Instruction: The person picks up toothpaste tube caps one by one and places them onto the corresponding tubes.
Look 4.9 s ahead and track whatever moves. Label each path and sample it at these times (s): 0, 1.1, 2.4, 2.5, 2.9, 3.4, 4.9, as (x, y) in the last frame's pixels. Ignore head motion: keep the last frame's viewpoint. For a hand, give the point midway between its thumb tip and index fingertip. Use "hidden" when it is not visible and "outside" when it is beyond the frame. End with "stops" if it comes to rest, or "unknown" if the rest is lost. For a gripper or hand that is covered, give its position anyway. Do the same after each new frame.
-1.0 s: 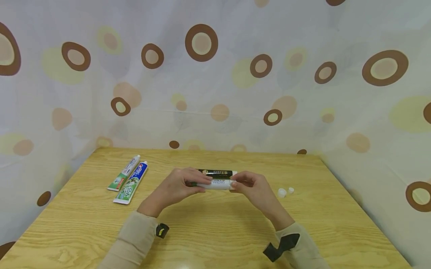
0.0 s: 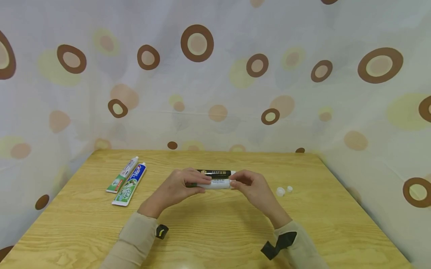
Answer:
left hand: (213, 186) (216, 180) (214, 185) (214, 184) (203, 177) (172, 171) (147, 176)
right hand: (234, 180) (241, 178) (240, 183) (241, 182) (254, 179) (280, 179) (287, 186)

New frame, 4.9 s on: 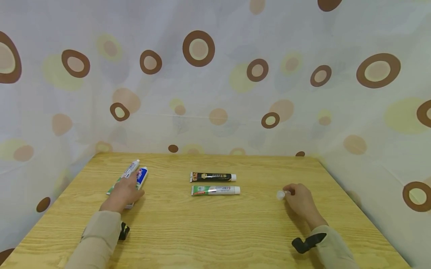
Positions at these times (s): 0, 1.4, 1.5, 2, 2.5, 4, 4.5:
blue and green toothpaste tube: (134, 187) (152, 171) (155, 171) (168, 168) (181, 168) (206, 179) (207, 179)
small white toothpaste cap: (288, 193) (274, 176) (272, 176) (264, 175) (255, 173) (232, 179) (233, 180)
left hand: (148, 179) (164, 167) (166, 168) (178, 168) (188, 170) (209, 182) (209, 182)
right hand: (287, 189) (274, 173) (272, 173) (265, 172) (257, 170) (237, 177) (238, 175)

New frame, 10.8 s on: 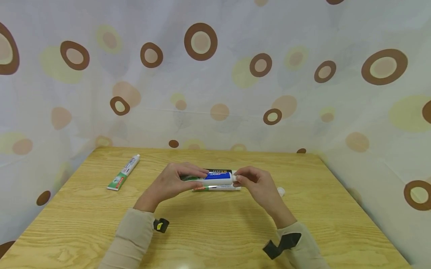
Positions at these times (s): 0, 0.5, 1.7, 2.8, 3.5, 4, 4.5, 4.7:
blue and green toothpaste tube: (207, 179) (207, 179) (209, 187) (210, 202) (209, 206) stops
small white toothpaste cap: (235, 178) (235, 178) (237, 187) (238, 202) stops
left hand: (211, 179) (211, 179) (215, 189) (218, 203) (213, 200) (188, 176) (156, 160) (149, 161)
right hand: (240, 175) (240, 174) (240, 184) (242, 198) (244, 197) (270, 183) (281, 186) (280, 187)

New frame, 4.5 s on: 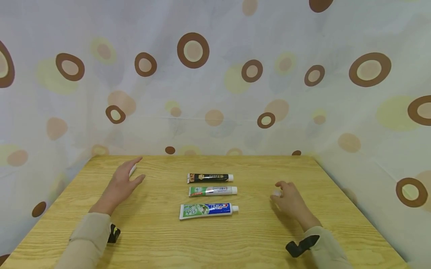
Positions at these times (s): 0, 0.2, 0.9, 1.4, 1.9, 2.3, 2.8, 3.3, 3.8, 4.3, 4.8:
green and white toothpaste tube: (130, 173) (130, 173) (120, 180) (123, 179) (121, 178) (124, 174) (140, 168) (167, 169) (187, 175) (196, 181) (202, 184)
wide white toothpaste cap: (277, 194) (277, 194) (276, 193) (276, 192) (276, 192) (274, 190) (273, 191) (267, 189) (256, 185) (243, 184) (235, 184)
left hand: (152, 166) (145, 167) (142, 176) (135, 175) (133, 174) (138, 169) (154, 169) (175, 171) (189, 178) (199, 184) (206, 186)
right hand: (276, 188) (276, 189) (275, 189) (276, 189) (276, 187) (273, 186) (272, 187) (268, 185) (257, 182) (244, 182) (239, 180)

